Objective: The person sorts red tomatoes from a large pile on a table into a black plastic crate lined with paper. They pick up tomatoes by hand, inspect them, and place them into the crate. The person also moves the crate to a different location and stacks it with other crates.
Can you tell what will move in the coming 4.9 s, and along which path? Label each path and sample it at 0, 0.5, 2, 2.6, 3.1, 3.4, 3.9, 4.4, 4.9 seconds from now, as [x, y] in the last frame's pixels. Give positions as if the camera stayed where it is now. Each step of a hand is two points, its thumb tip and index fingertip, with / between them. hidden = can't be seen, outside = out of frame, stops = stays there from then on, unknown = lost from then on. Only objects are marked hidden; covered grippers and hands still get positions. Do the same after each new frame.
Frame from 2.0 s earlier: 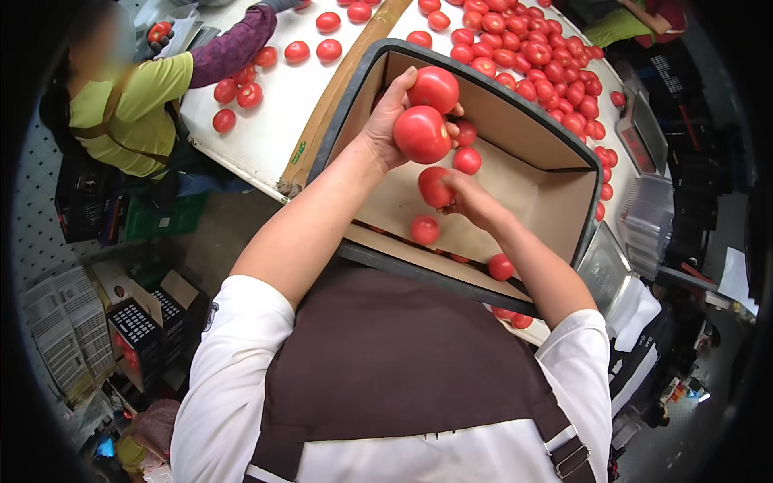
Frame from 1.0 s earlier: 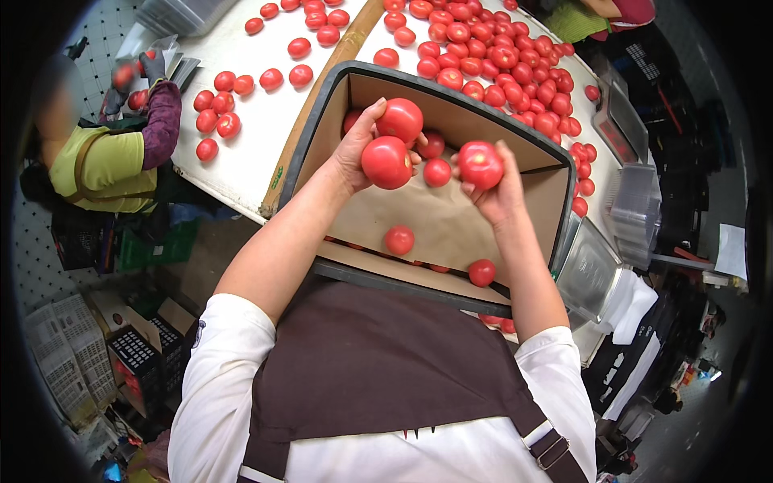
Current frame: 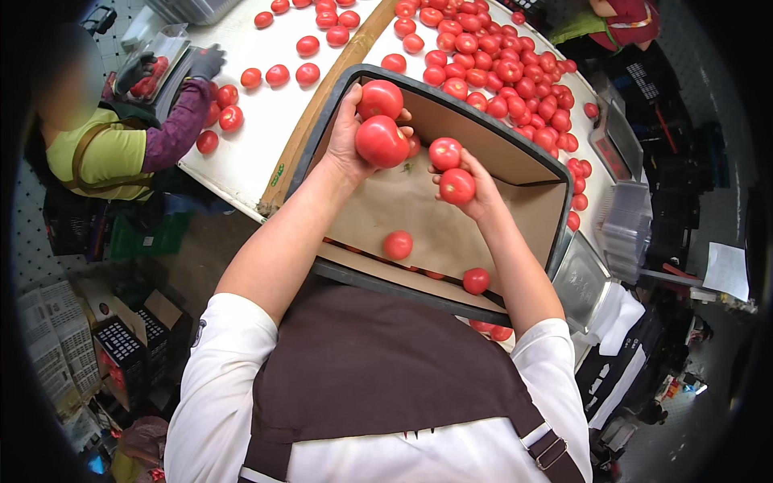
pair of large red tomatoes: [380, 122] [372, 118] [363, 113] [364, 112] [346, 105] [354, 107] [360, 110] [371, 117] [394, 148]
pair of small red tomatoes: [452, 170] [512, 124] hidden hidden hidden hidden hidden hidden hidden
pair of red tomatoes: [411, 146] [411, 146] [378, 177] [514, 117] hidden hidden hidden hidden hidden
red tomato: hidden hidden hidden hidden hidden hidden hidden [430, 179] [430, 156]
red tomato: hidden hidden [349, 183] [349, 183] [349, 183] [349, 183] [345, 192] [446, 220] [456, 210]
left hand: [354, 84]/[396, 102] [347, 81]/[389, 99] [331, 78]/[378, 92] [334, 77]/[378, 90] [307, 77]/[361, 79] [316, 77]/[367, 86] [325, 77]/[375, 89] [346, 81]/[389, 97] [386, 97]/[422, 128]
right hand: [462, 148]/[440, 153] [539, 115]/[505, 104] [385, 194]/[385, 165] [538, 100]/[502, 99] [368, 153]/[374, 134] [349, 136]/[354, 118] [340, 198]/[333, 167] [453, 158]/[413, 189] [466, 149]/[427, 164]

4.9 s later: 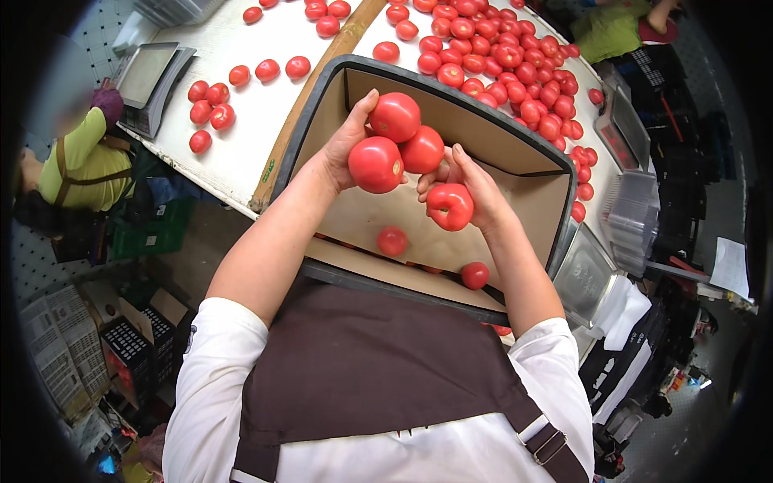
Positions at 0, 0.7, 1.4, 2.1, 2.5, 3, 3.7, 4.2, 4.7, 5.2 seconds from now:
brown paper liner sheet: [417, 211] [417, 211] [417, 211] [417, 211] [417, 211] [417, 211] [472, 224] [567, 292] [609, 324] [614, 314]
pair of large red tomatoes: [384, 141] [362, 112] [247, 127] [262, 103] [262, 103] [262, 103] [262, 103] hidden hidden hidden
red tomato: [422, 150] [402, 107] [268, 120] hidden hidden hidden hidden hidden hidden hidden
red tomato: [391, 242] [391, 242] [391, 242] [425, 187] [518, 111] hidden hidden hidden hidden hidden
red tomato: [475, 275] [475, 275] [436, 258] [434, 230] [522, 126] hidden hidden hidden hidden hidden
left hand: [372, 88]/[413, 120] [322, 68]/[379, 78] [222, 115]/[251, 112] [356, 122]/[365, 126] [363, 132]/[367, 138] [356, 122]/[360, 128] [387, 151]/[373, 147] [416, 192]/[404, 192] [431, 197]/[432, 192] [325, 167]/[338, 129]
right hand: [461, 141]/[420, 157] [490, 140]/[479, 138] [440, 262]/[433, 235] [443, 174]/[417, 189] [558, 108]/[520, 101] [420, 189]/[425, 198] [548, 218]/[558, 220] [572, 245]/[581, 238] [569, 292]/[567, 286] [575, 265]/[575, 235]

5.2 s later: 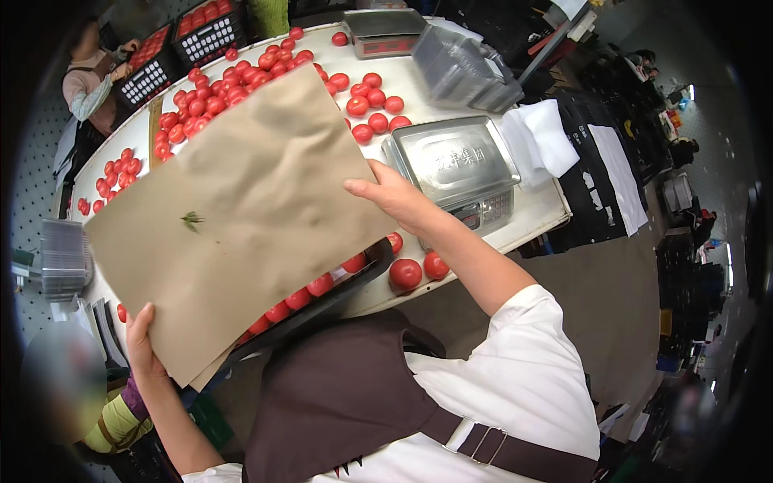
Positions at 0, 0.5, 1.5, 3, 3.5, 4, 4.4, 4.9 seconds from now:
black plastic crate: [308, 296] [308, 296] [269, 246] [257, 256] [257, 249] stops
brown paper liner sheet: [236, 217] [209, 327] [664, 152] hidden hidden hidden hidden hidden
red tomato: hidden hidden hidden hidden [292, 243] [292, 243] [302, 236] [232, 251]
left hand: [150, 306]/[150, 281] [139, 245]/[151, 221] [275, 267]/[275, 265] [299, 262]/[290, 269] [179, 252]/[182, 247] [183, 255]/[180, 251] [210, 238]/[212, 235] [208, 228]/[230, 235]
right hand: [348, 181]/[348, 157] [447, 168]/[430, 147] [670, 212]/[673, 196] [538, 127]/[532, 117] [348, 224]/[342, 224] [291, 236]/[302, 220] [297, 242]/[307, 220] [269, 219]/[266, 212]

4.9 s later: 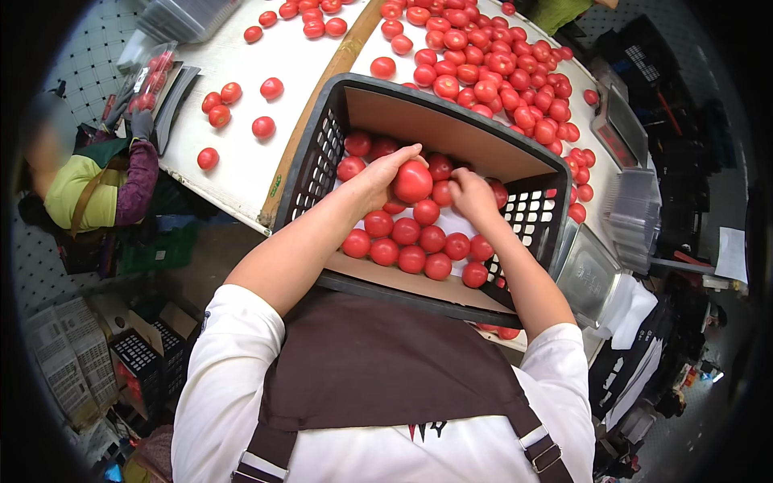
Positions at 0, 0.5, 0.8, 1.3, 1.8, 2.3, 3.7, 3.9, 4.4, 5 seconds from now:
red tomato: [412, 181] [395, 167] [399, 183] [399, 180] [393, 199] hidden hidden hidden hidden hidden
orange-red tomato: [443, 192] [446, 194] [454, 172] [425, 145] [385, 134] [397, 177] [392, 162] [379, 147] [388, 150] [390, 166]
orange-red tomato: hidden [420, 186] [420, 186] [417, 185] [414, 184] [450, 161] [395, 117] [374, 99] [387, 105] [403, 124]
red tomato: hidden hidden hidden hidden hidden hidden [435, 143] [420, 116] [424, 121] [434, 146]
red tomato: hidden hidden hidden hidden hidden hidden hidden [419, 172] [451, 171] [461, 191]
left hand: [415, 143]/[424, 167] [394, 124]/[408, 146] [410, 133]/[417, 162] [407, 119]/[435, 152] [384, 116]/[386, 124] [408, 126]/[417, 152] [362, 92]/[419, 117] [330, 87]/[401, 97] [346, 86]/[402, 99] [373, 95]/[416, 120]
right hand: [453, 183]/[454, 173] [444, 206]/[444, 182] [474, 157]/[447, 153] [443, 147]/[438, 145] [404, 185]/[427, 169] [466, 134]/[438, 144] [476, 132]/[454, 133] [422, 165]/[433, 147] [461, 149]/[436, 157] [465, 153]/[446, 153]

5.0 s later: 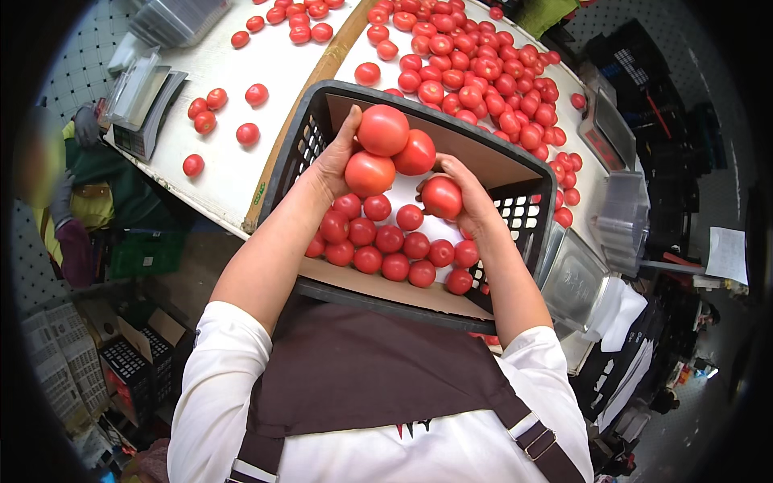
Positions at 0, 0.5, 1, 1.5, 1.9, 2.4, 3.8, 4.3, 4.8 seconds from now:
orange-red tomato: [370, 173] [366, 171] [372, 179] [372, 168] [377, 186] [225, 116] hidden hidden hidden
orange-red tomato: [383, 130] [381, 129] [393, 142] [444, 151] [409, 152] [220, 93] hidden hidden hidden
red tomato: [414, 152] [448, 153] hidden hidden hidden hidden hidden hidden hidden
red tomato: [442, 197] [459, 200] hidden hidden hidden hidden hidden hidden hidden
red tomato: hidden hidden hidden hidden hidden [415, 246] [415, 246] [413, 216] [379, 170]
left hand: [352, 102]/[396, 126] [355, 101]/[398, 132] [379, 115]/[405, 151] [369, 114]/[398, 144] [386, 122]/[416, 148] [203, 96]/[238, 91] [385, 143]/[389, 154] [390, 149]/[392, 160] [381, 127]/[393, 147]
right hand: [446, 159]/[427, 159] [475, 151]/[435, 157] [457, 135]/[456, 123] [470, 136]/[434, 144] [438, 150]/[425, 135] [449, 149]/[439, 149] [417, 237]/[419, 225] [414, 211]/[416, 202] [385, 252]/[394, 222]

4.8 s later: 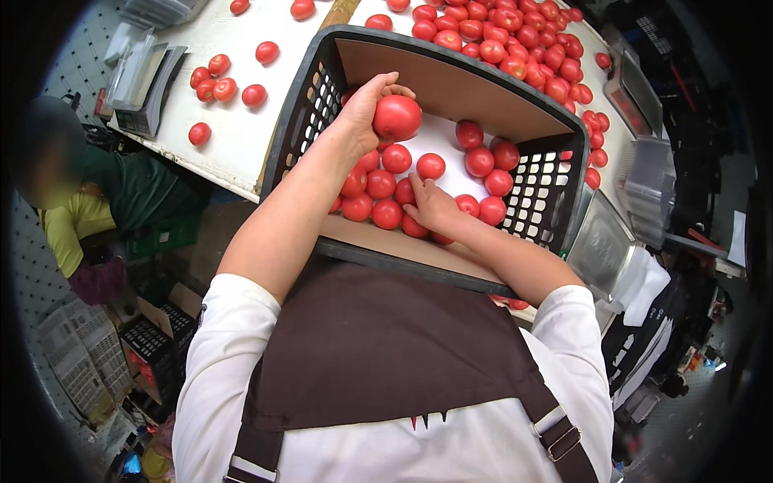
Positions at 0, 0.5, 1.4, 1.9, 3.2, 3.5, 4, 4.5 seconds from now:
red tomato: [396, 117] [396, 112] [400, 134] [397, 127] [400, 132] [394, 121] [377, 103] [379, 102]
red tomato: [408, 191] [437, 158] [424, 91] [416, 80] [418, 87] [405, 79] [375, 53] [375, 54]
red tomato: [414, 223] [414, 223] [414, 223] [416, 209] [472, 125] [440, 165] [393, 201] [393, 201]
red tomato: hidden hidden hidden hidden [397, 159] [397, 159] [395, 159] [416, 157]
left hand: [397, 73]/[411, 94] [393, 70]/[407, 87] [408, 63]/[443, 100] [394, 55]/[438, 91] [398, 61]/[430, 93] [385, 56]/[420, 86] [351, 40]/[400, 59] [353, 38]/[403, 61]
right hand: [406, 208]/[415, 177] [458, 134]/[425, 151] [428, 201]/[427, 186] [425, 227]/[414, 194] [482, 109]/[460, 113] [425, 164]/[431, 156] [404, 175]/[390, 152] [430, 136]/[409, 144]

